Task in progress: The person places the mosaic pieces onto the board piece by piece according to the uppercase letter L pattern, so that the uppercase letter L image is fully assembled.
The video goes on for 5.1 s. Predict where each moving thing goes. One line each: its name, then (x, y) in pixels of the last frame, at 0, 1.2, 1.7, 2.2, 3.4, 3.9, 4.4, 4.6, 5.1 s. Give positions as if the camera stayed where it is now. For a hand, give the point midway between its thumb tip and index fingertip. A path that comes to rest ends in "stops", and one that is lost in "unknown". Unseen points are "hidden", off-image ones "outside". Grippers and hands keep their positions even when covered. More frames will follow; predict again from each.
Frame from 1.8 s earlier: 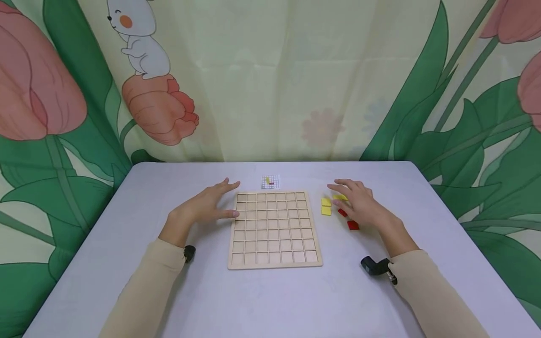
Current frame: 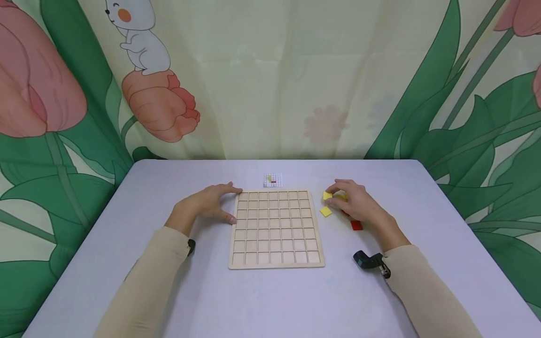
yellow square mosaic tile: (327, 195) (292, 190) (277, 190) (265, 195) (263, 202) stops
right hand: (330, 199) (295, 192) (279, 192) (268, 197) (265, 204) (268, 203) (290, 201) (299, 201) (319, 205)

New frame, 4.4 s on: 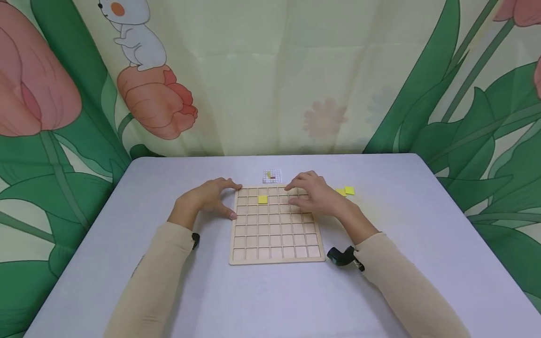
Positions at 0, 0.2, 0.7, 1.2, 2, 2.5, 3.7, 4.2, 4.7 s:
yellow square mosaic tile: (327, 207) (327, 207) (327, 207) (327, 207) (327, 207) (326, 207) (313, 191) (292, 192) (271, 197)
right hand: (290, 197) (299, 197) (319, 200) (330, 205) (334, 203) (327, 208) (314, 195) (292, 195) (273, 200)

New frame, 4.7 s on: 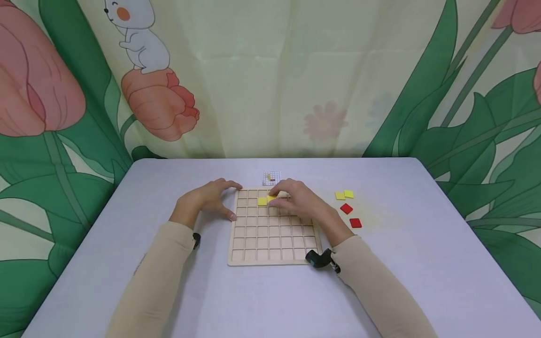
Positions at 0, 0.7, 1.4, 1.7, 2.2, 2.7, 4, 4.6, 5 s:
yellow square mosaic tile: (270, 199) (264, 204) (262, 209) stops
right hand: (273, 202) (265, 211) (263, 214) (268, 210) (297, 205) (320, 199) (352, 193) stops

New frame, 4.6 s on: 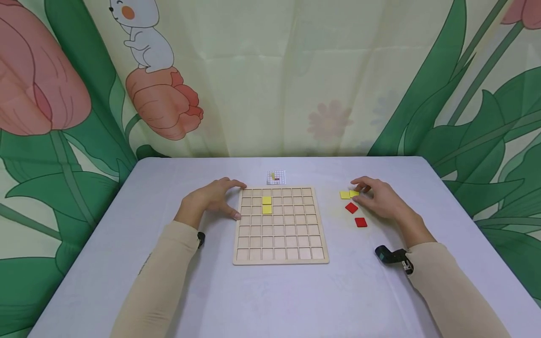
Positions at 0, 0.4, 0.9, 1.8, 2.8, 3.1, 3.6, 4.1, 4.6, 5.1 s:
yellow square mosaic tile: (353, 193) (354, 192) (338, 187) (314, 188) (280, 198) (274, 204) (266, 214) (266, 217) stops
right hand: (356, 191) (356, 189) (341, 183) (314, 186) (282, 195) (275, 202) (266, 213) (265, 216) (266, 217) (278, 211)

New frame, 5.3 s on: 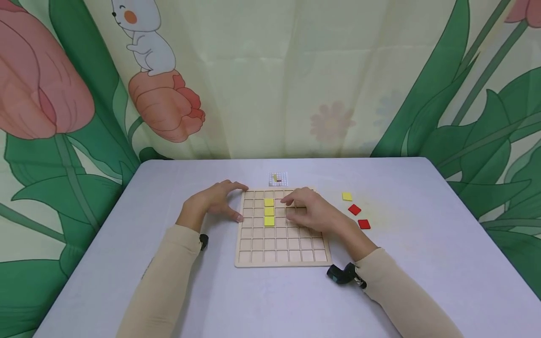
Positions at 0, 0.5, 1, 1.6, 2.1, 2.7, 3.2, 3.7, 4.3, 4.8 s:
yellow square mosaic tile: (347, 196) (347, 196) (347, 196) (347, 196) (347, 196) (346, 195) (344, 195) (337, 195) (318, 191) (304, 199)
right hand: (288, 210) (309, 202) (322, 198) (338, 194) (346, 193) (349, 195) (347, 195) (338, 194) (319, 188) (303, 195)

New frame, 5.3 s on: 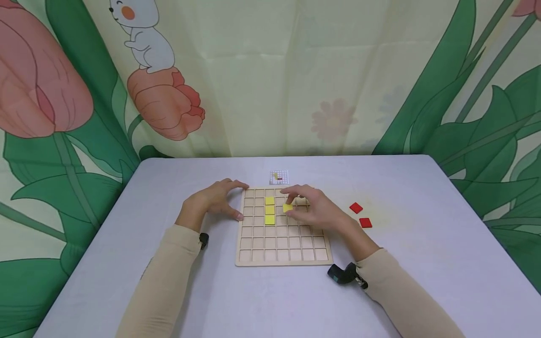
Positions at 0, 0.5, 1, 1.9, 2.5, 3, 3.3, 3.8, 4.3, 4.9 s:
yellow square mosaic tile: (287, 207) (273, 220) (269, 228) stops
right hand: (287, 204) (272, 217) (266, 226) (268, 227) (286, 215) (310, 215) (327, 215) (348, 215) (364, 217) (369, 224)

